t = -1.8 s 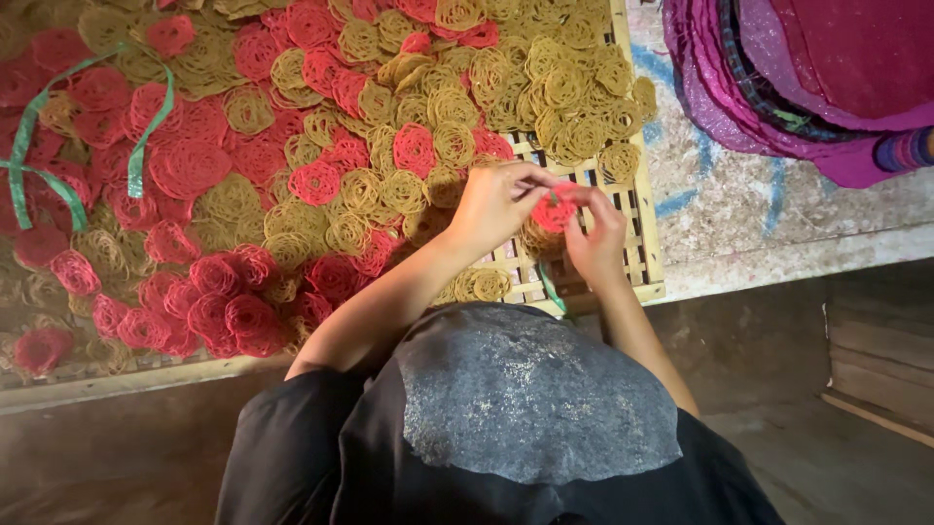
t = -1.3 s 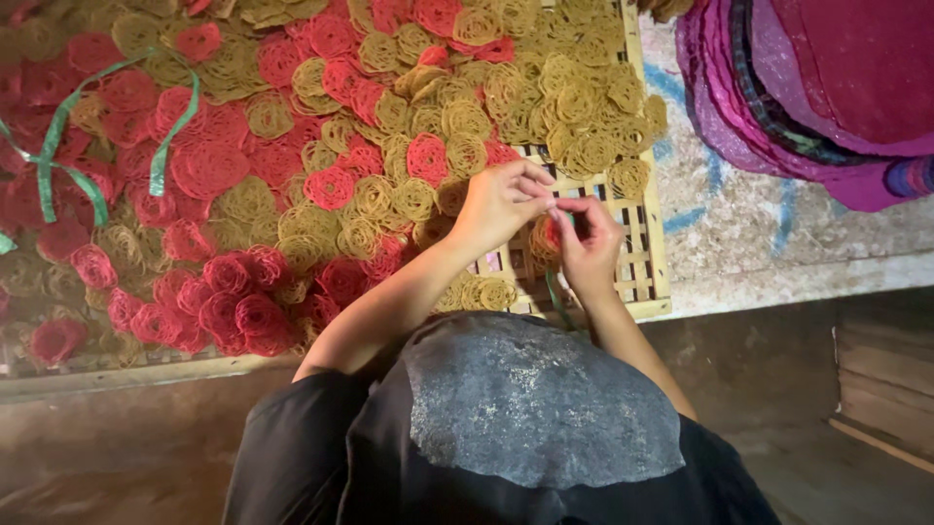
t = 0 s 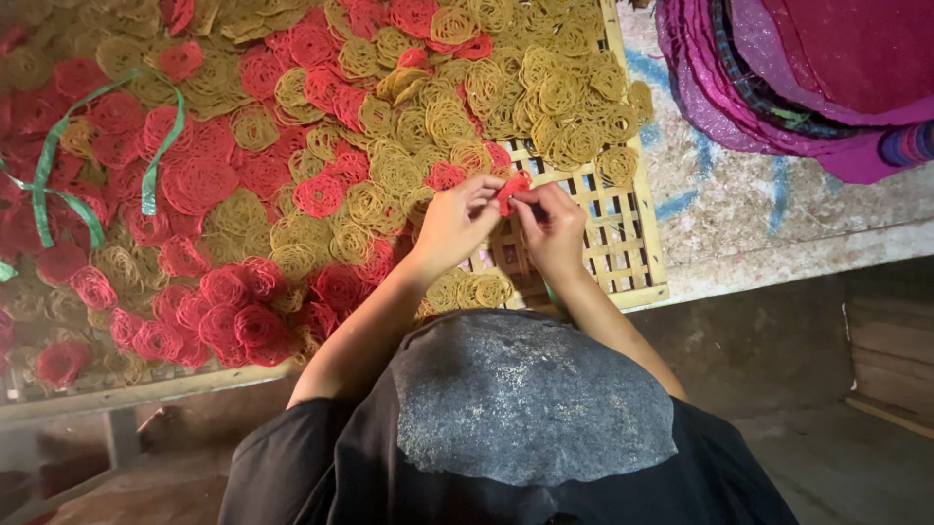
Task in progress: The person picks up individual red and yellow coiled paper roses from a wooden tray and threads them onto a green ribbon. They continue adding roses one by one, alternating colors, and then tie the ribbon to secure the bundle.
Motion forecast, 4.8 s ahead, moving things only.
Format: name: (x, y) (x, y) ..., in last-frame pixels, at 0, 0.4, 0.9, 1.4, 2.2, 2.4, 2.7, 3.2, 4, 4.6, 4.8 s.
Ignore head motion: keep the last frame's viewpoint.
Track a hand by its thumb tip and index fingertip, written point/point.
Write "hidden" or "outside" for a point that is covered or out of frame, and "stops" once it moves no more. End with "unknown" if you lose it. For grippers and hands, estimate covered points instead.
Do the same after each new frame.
red coiled paper rose: (512, 193) (539, 210) (553, 229) hidden hidden hidden hidden hidden hidden hidden hidden
red coiled paper rose: (445, 178) (445, 178) (445, 178) (451, 188) (500, 193) (504, 196) (505, 199) (514, 190) (505, 191) (486, 197) (503, 196)
left hand: (498, 202)/(505, 186) (522, 201)/(528, 193) (551, 200)/(555, 191) (446, 191)/(434, 163) (488, 195)/(491, 178) (492, 201)/(493, 182) (490, 200)/(502, 180) (505, 208)/(512, 188) (503, 199)/(509, 181) (490, 199)/(493, 180) (498, 200)/(501, 184)
right hand: (515, 200)/(520, 196) (542, 207)/(544, 189) (566, 214)/(573, 192) (539, 204)/(538, 204) (516, 204)/(521, 205) (515, 205)/(523, 204) (518, 205)/(524, 204) (523, 206)/(525, 201) (533, 205)/(534, 201) (520, 209)/(523, 206) (518, 207)/(522, 206)

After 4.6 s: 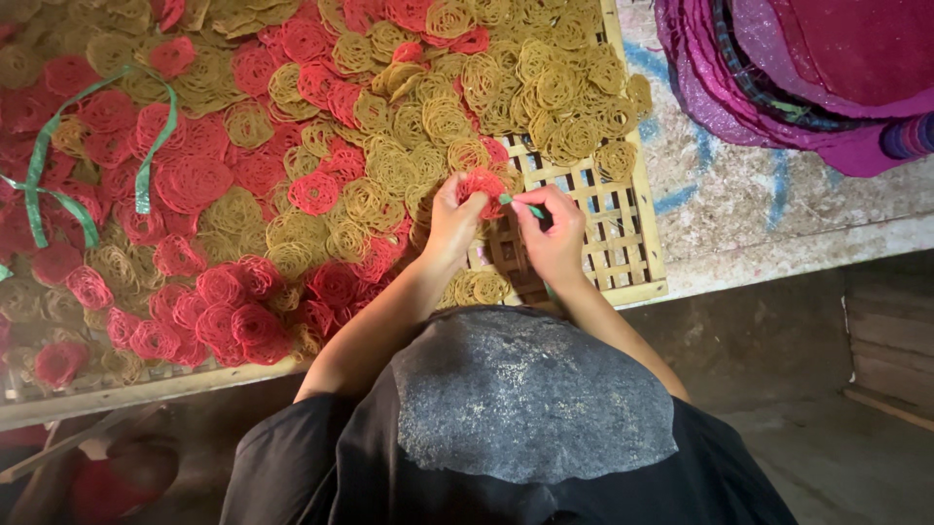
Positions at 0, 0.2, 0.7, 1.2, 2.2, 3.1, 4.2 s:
green ribbon with threaded roses: (531, 230) (531, 230) (527, 233) (531, 230) (541, 211) (528, 192) (520, 205)
red coiled paper rose: (482, 193) (499, 191) (510, 188) (508, 213) (542, 202) hidden (513, 186)
left hand: (486, 194)/(488, 176) (494, 196)/(497, 180) (501, 207)/(508, 179) (506, 210)/(514, 200) (525, 167)/(527, 162) (507, 152)/(531, 167) (516, 181)/(515, 169)
right hand: (516, 205)/(519, 202) (514, 203)/(517, 201) (514, 205)/(519, 200) (518, 211)/(528, 195) (549, 190)/(558, 173) (538, 177)/(521, 165) (529, 170)/(527, 168)

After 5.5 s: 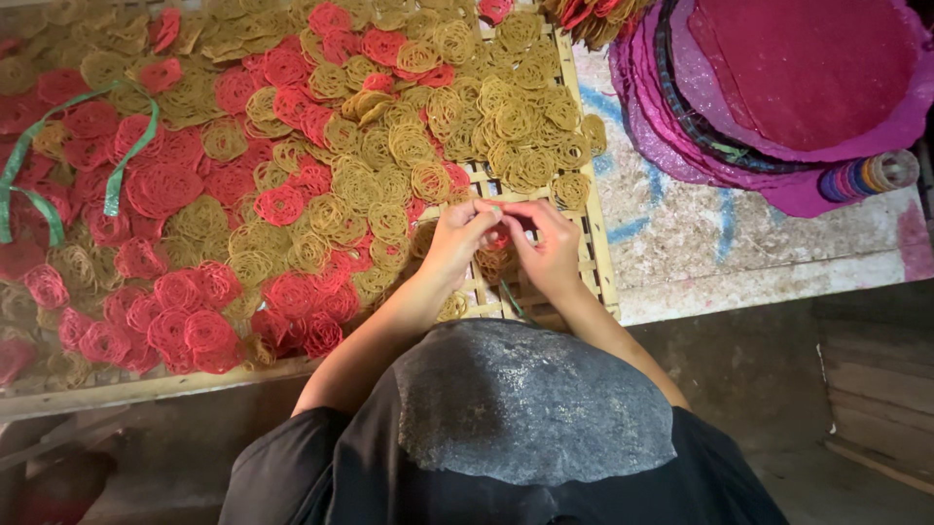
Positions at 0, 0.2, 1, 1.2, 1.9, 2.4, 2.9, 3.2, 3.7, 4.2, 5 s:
left hand: (496, 213)/(498, 221) (494, 212)/(498, 218) (503, 219)/(499, 211) (502, 218)/(500, 212) (503, 219)/(487, 207) (504, 213)/(491, 200) (492, 206)/(499, 211) (481, 210)/(475, 203) (485, 205)/(488, 196) (493, 209)/(489, 199) (488, 209)/(490, 211)
right hand: (509, 218)/(510, 207) (510, 219)/(510, 211) (511, 217)/(515, 211) (518, 214)/(518, 196) (518, 214)/(516, 209) (522, 217)/(523, 182) (507, 225)/(499, 216) (499, 216)/(495, 209) (505, 203)/(504, 195) (509, 207)/(513, 196) (497, 212)/(502, 201)

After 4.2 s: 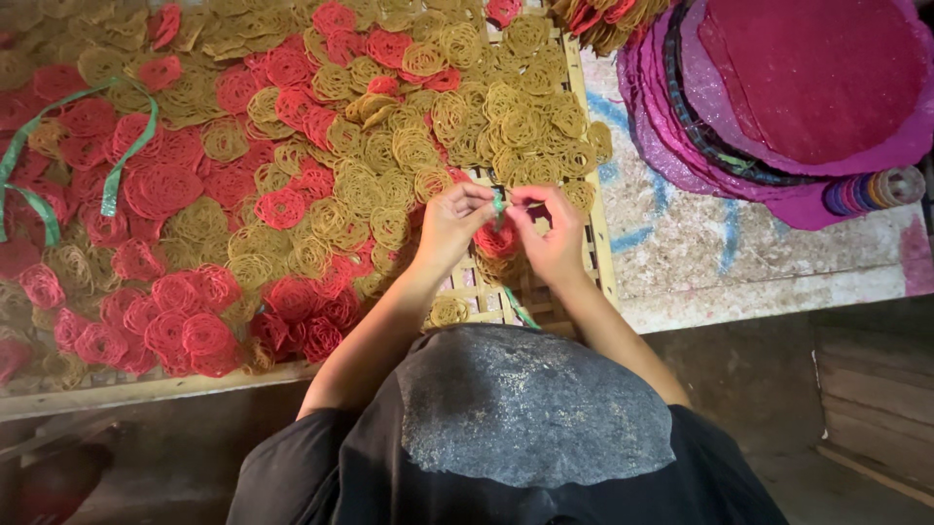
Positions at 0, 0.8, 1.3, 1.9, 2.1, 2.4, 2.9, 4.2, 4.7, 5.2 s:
green ribbon with threaded roses: (496, 249) (494, 257) (495, 260) (498, 253) (496, 252) (498, 251) (494, 251) (489, 261) (476, 250) (471, 249)
yellow coiled paper rose: hidden hidden hidden hidden hidden hidden hidden hidden (370, 224) (389, 226)
left hand: (494, 209)/(491, 199) (489, 209)/(492, 211) (497, 215)/(497, 214) (497, 218)/(497, 213) (495, 214)/(496, 209) (493, 212)/(495, 208) (497, 214)/(494, 206) (465, 231)/(470, 229) (381, 233)/(368, 205) (371, 220)/(381, 201)
right hand: (511, 207)/(515, 196) (499, 212)/(504, 201) (503, 212)/(508, 200) (507, 212)/(509, 202) (507, 213)/(509, 202) (507, 215)/(505, 202) (511, 208)/(518, 205) (480, 235)/(484, 234) (497, 228)/(486, 218) (490, 236)/(491, 229)

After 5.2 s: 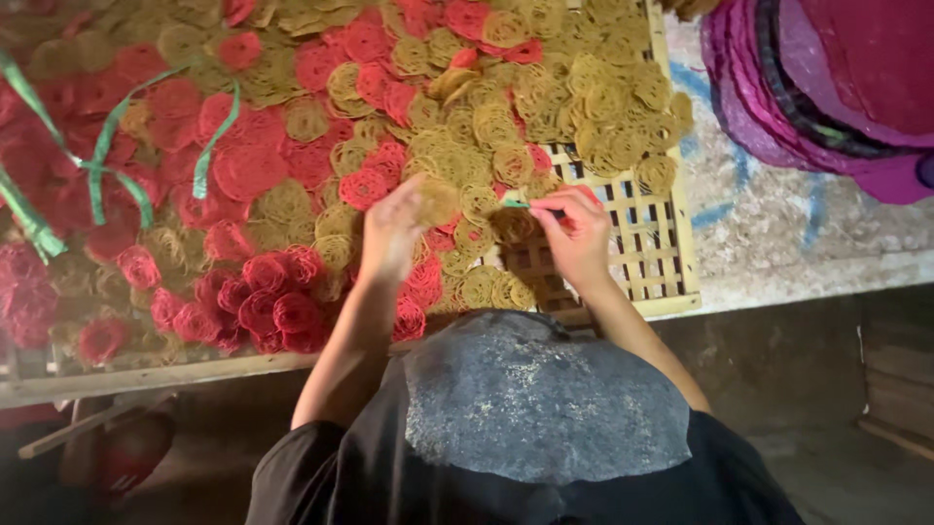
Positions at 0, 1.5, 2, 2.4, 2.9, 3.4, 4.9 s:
green ribbon with threaded roses: (517, 225) (530, 229) (555, 217) (556, 216) (525, 228) (523, 234) (521, 225)
yellow coiled paper rose: (433, 201) (508, 216) (554, 200) (552, 203) hidden hidden hidden
yellow coiled paper rose: hidden hidden hidden (506, 226) (496, 188) (516, 191) hidden
left hand: (416, 196)/(425, 177) (501, 210)/(514, 192) (545, 181)/(554, 173) (515, 226)/(523, 180) (475, 190)/(491, 181) (502, 212)/(510, 190) (488, 177)/(500, 168)
right hand: (537, 211)/(538, 204) (519, 209)/(523, 191) (590, 201)/(574, 183) (572, 186)/(566, 180) (537, 207)/(540, 202) (521, 202)/(527, 196) (528, 192)/(534, 190)

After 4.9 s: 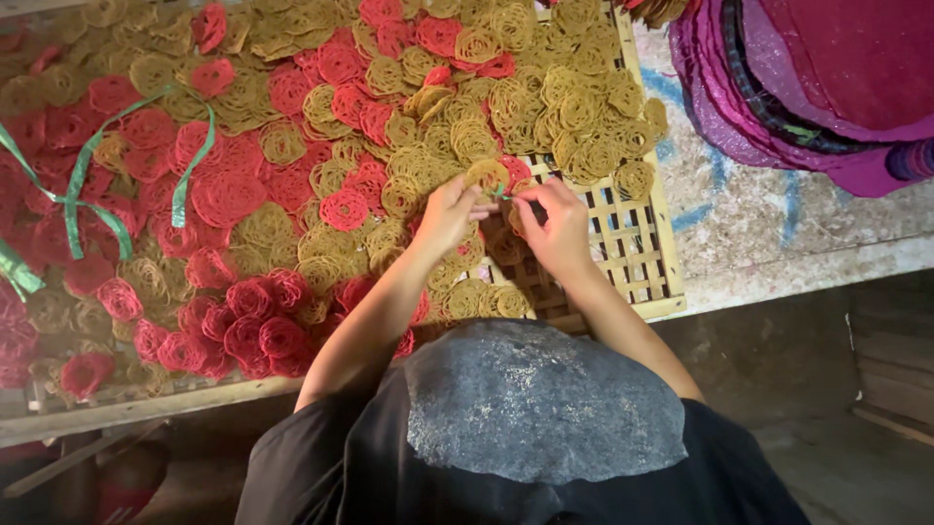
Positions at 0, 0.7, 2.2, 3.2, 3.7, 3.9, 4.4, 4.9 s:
green ribbon with threaded roses: (511, 233) (507, 238) (540, 223) (510, 239) stops
yellow coiled paper rose: (487, 179) (501, 193) (534, 212) hidden hidden hidden hidden hidden
yellow coiled paper rose: hidden hidden (464, 118) (506, 190) (507, 195) (517, 192) (511, 203) (516, 200)
left hand: (478, 186)/(489, 177) (493, 201)/(501, 187) (472, 156)/(480, 125) (498, 193)/(496, 187) (498, 189)/(497, 171) (504, 199)/(503, 178) (500, 211)/(503, 184) (500, 217)/(506, 197)
right hand: (517, 200)/(523, 198) (513, 201)/(520, 202) (557, 188)/(556, 183) (516, 195)/(522, 195) (516, 202)/(522, 198) (515, 205)/(523, 200) (519, 219)/(517, 208) (515, 216)/(518, 209)

